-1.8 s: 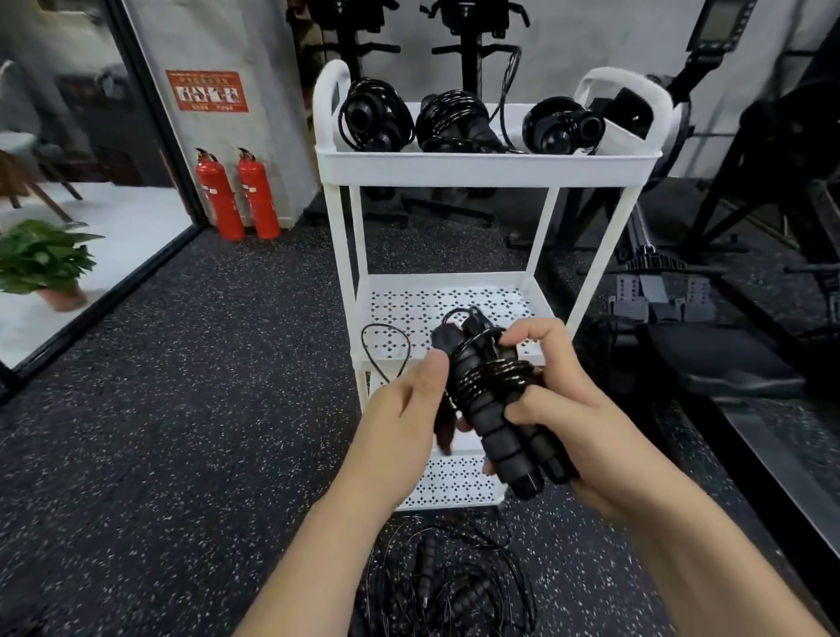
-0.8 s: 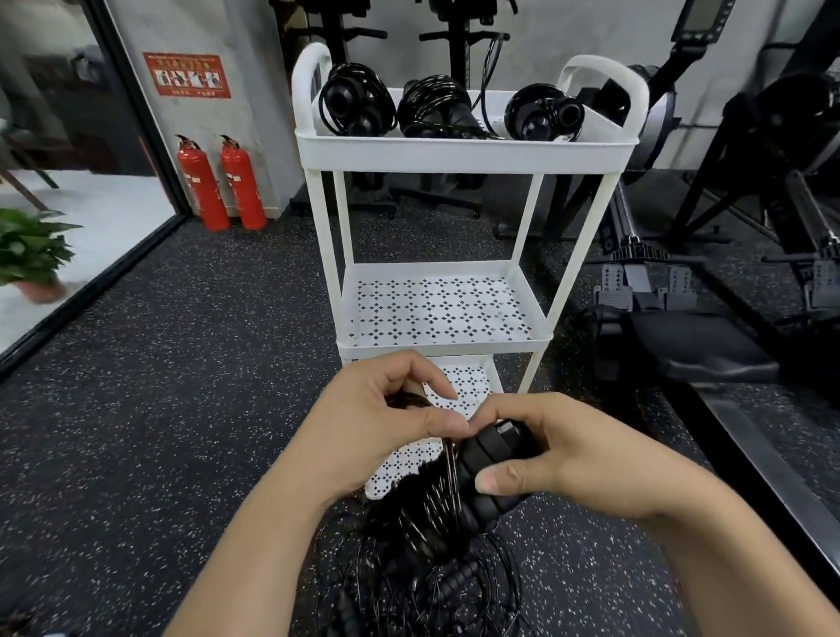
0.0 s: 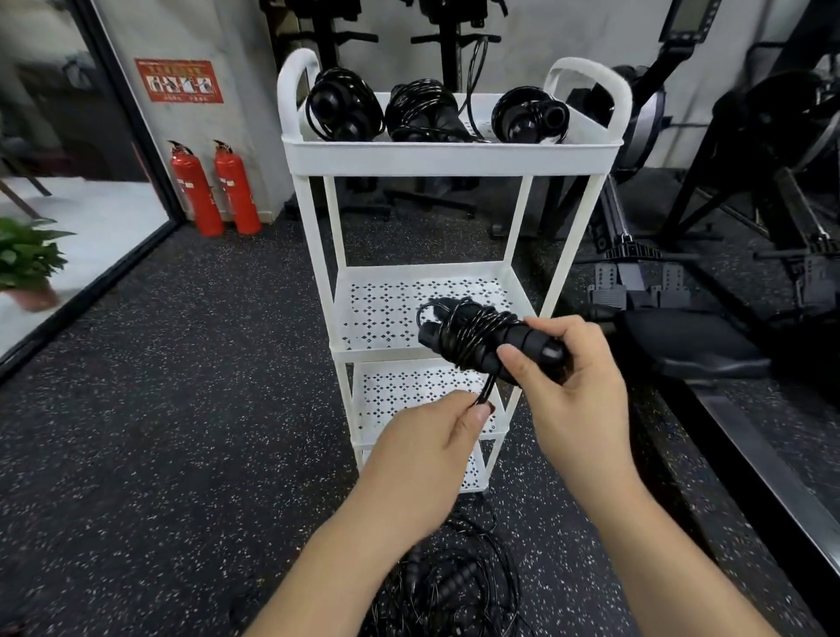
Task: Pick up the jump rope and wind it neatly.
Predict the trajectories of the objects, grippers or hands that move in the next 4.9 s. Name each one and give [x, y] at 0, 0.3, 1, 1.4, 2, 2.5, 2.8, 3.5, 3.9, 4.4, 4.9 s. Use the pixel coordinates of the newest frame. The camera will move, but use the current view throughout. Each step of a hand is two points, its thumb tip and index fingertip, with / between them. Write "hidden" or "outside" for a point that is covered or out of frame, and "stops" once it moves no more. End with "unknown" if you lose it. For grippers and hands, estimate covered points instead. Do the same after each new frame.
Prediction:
black jump rope with foam handles: [488, 339] [456, 377] [484, 401] [466, 453] [447, 435] [449, 446] [444, 454] [444, 469] [439, 453] [458, 451] [451, 432]
left hand: [484, 405]/[481, 440] [446, 378]/[446, 414] [433, 396]/[433, 380] [429, 399]/[429, 388] [418, 387]/[422, 383] [407, 394]/[425, 390] [408, 400]/[428, 392] [470, 410]/[444, 427] [463, 401]/[426, 413] [474, 403]/[466, 388] [456, 402]/[449, 411]
right hand: [508, 354]/[526, 332] [458, 396]/[467, 365] [468, 391]/[470, 381] [453, 452]/[459, 445] [463, 401]/[454, 393] [471, 429]/[468, 423] [465, 424]/[462, 423] [460, 437]/[463, 428] [468, 423]/[460, 416] [473, 416]/[478, 410] [484, 389]/[480, 391]

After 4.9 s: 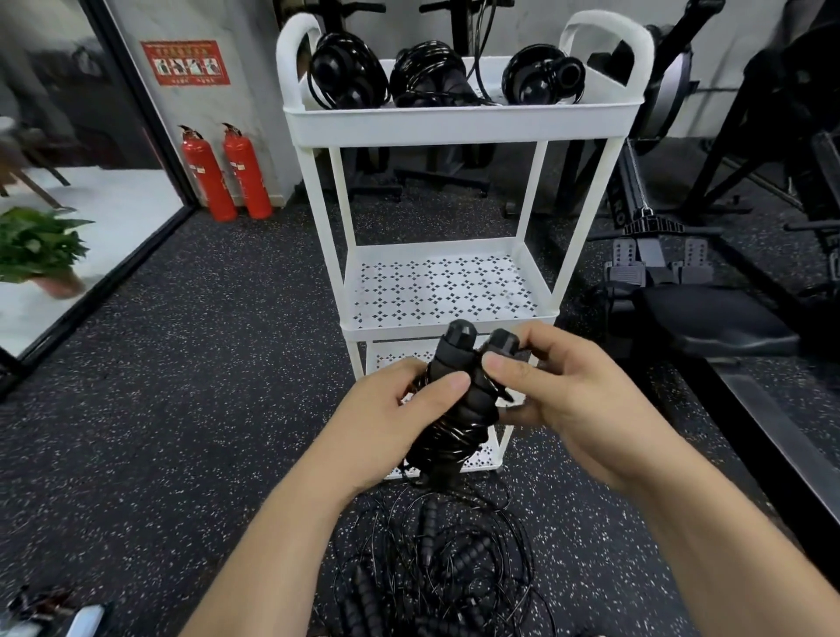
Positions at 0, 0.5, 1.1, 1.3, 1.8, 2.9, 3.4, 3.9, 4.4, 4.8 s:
black jump rope with foam handles: [459, 405] [432, 403] [444, 368] [436, 394] [415, 375] [397, 388] [401, 393] [422, 392] [399, 391] [391, 390]
left hand: [464, 374]/[458, 385] [372, 313]/[428, 349] [405, 344]/[411, 345] [395, 341]/[418, 343] [376, 335]/[398, 347] [351, 332]/[381, 344] [366, 335]/[397, 346] [376, 338]/[412, 343] [358, 330]/[394, 329] [357, 327]/[394, 331]
right hand: [493, 361]/[489, 364] [475, 368]/[455, 354] [476, 373]/[492, 362] [465, 411]/[471, 387] [386, 403]/[437, 368] [415, 338]/[428, 391] [432, 353]/[432, 366] [435, 332]/[443, 352] [421, 343]/[424, 363] [422, 384]/[417, 368]

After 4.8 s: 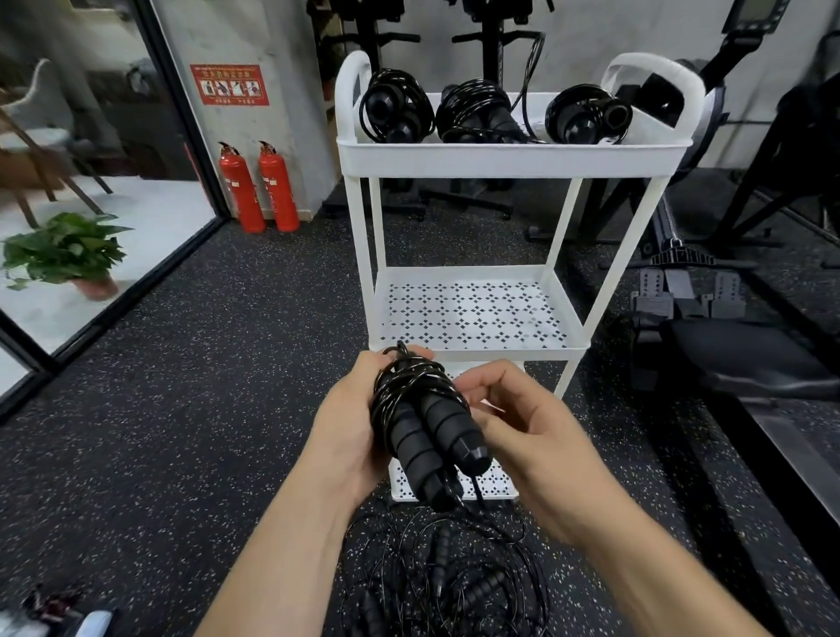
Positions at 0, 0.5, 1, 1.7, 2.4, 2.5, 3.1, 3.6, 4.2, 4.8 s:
black jump rope with foam handles: [425, 420] [442, 432] [459, 393] [406, 367] [433, 378] [438, 377] [444, 385] [444, 405] [455, 405] [459, 457]
left hand: [393, 354]/[429, 359] [417, 363]/[457, 368] [393, 348]/[435, 340] [315, 367]/[347, 349] [349, 361]/[362, 339] [358, 361]/[370, 339] [378, 376]/[397, 385] [377, 369]/[394, 382] [387, 383]/[404, 389] [411, 382]/[419, 409]
right hand: [459, 417]/[455, 401] [478, 421]/[480, 411] [463, 447]/[452, 451] [498, 422]/[473, 445] [451, 416]/[457, 452] [450, 418]/[452, 449] [461, 475]/[497, 363] [516, 386]/[482, 405] [454, 438]/[481, 373] [450, 494]/[481, 470]

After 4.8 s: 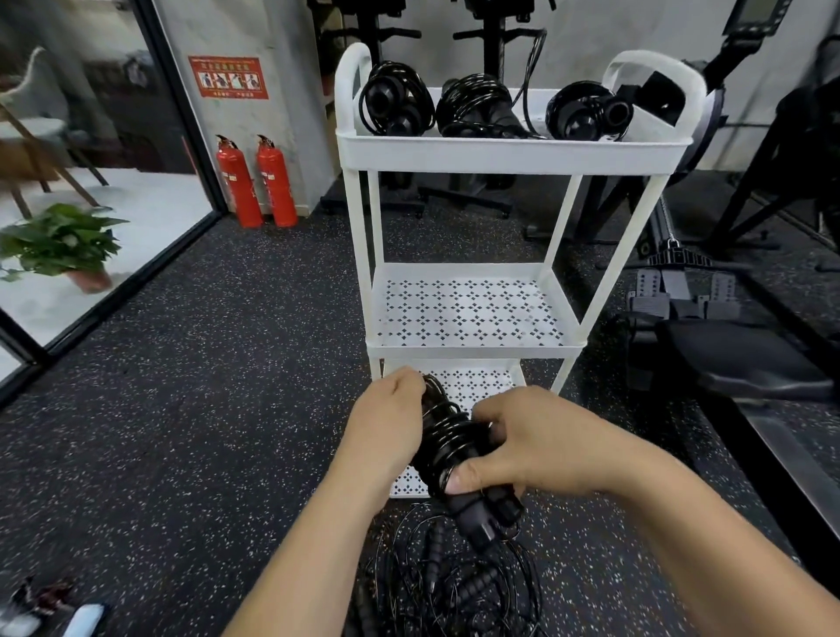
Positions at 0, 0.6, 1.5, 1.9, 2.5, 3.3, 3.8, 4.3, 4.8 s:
black jump rope with foam handles: [455, 453] [457, 326] [407, 302] [404, 302] [405, 304] [407, 306] [394, 308] stops
left hand: [408, 377]/[415, 405] [402, 350]/[414, 338] [385, 354]/[397, 350] [378, 351]/[391, 349] [372, 356]/[390, 349] [380, 354]/[394, 350] [378, 355]/[392, 354] [412, 397]/[422, 399] [454, 609]/[461, 599]
right hand: [446, 489]/[477, 465] [439, 338]/[472, 315] [379, 312]/[426, 294] [386, 306]/[425, 282] [422, 258]/[420, 278] [399, 311]/[424, 303] [397, 310]/[404, 312] [457, 365]/[452, 347] [504, 586]/[501, 583]

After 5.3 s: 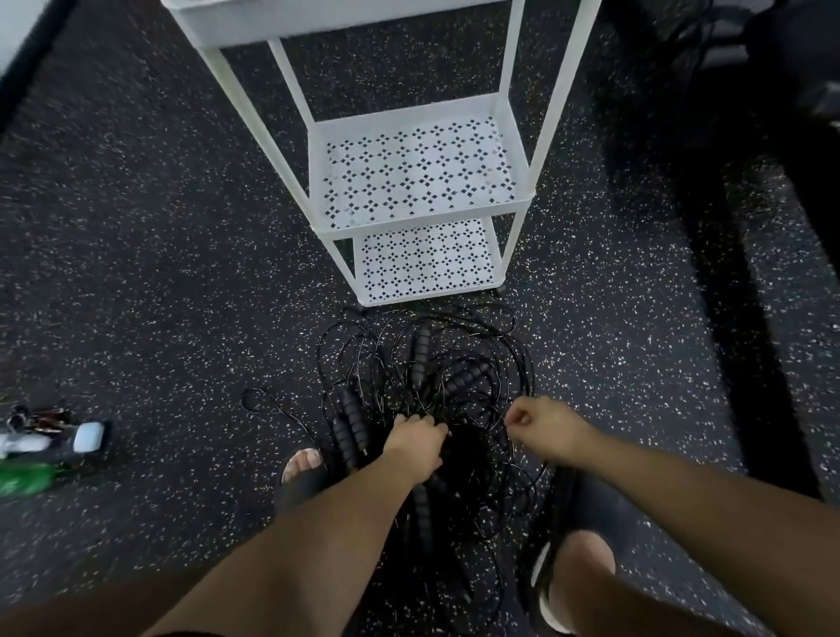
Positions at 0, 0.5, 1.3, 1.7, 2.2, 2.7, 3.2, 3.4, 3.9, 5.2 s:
black jump rope with foam handles: hidden [463, 382] [544, 89] [832, 11] outside [794, 49] hidden outside [787, 61] hidden
left hand: [437, 458]/[435, 436] [487, 350]/[464, 355] [420, 79]/[454, 93] [468, 63]/[491, 139] [552, 186]/[535, 255] [506, 76]/[522, 150] [496, 218]/[476, 284] [496, 110]/[539, 162] [530, 134]/[556, 185] [557, 87]/[599, 157]
right hand: [513, 428]/[510, 431] [486, 356]/[498, 377] [509, 56]/[531, 112] unknown

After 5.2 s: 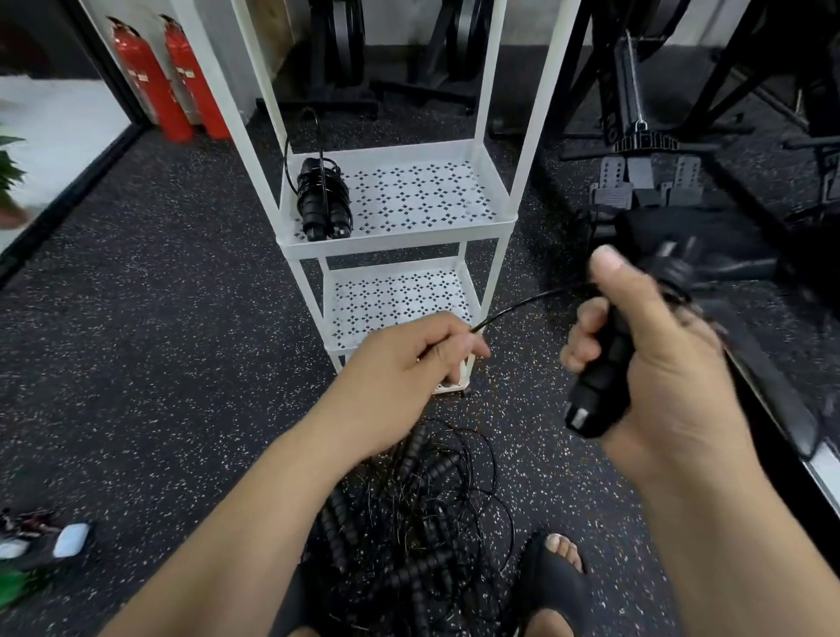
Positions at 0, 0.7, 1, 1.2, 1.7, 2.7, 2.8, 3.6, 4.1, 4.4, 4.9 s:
black jump rope with foam handles: [619, 341] [627, 342] [539, 357] [590, 336] [541, 353] [637, 334] [601, 340] [535, 360] [567, 357] [584, 349] [534, 357]
left hand: [474, 339]/[490, 360] [476, 338]/[493, 354] [476, 345]/[482, 370] [484, 358]/[486, 376] [483, 341]/[485, 366] [469, 343]/[478, 354] [476, 333]/[486, 346] [478, 348]/[488, 361] [481, 341]/[480, 356] [495, 368]/[485, 387] [471, 345]/[491, 359]
right hand: [591, 264]/[608, 286] [614, 252]/[619, 276] [483, 326]/[501, 330] [548, 287]/[572, 292] [485, 321]/[501, 326] [617, 254]/[630, 274] [565, 272]/[575, 294] [484, 312]/[503, 339] [522, 289]/[541, 311] [554, 281]/[568, 300] [473, 326]/[496, 324]

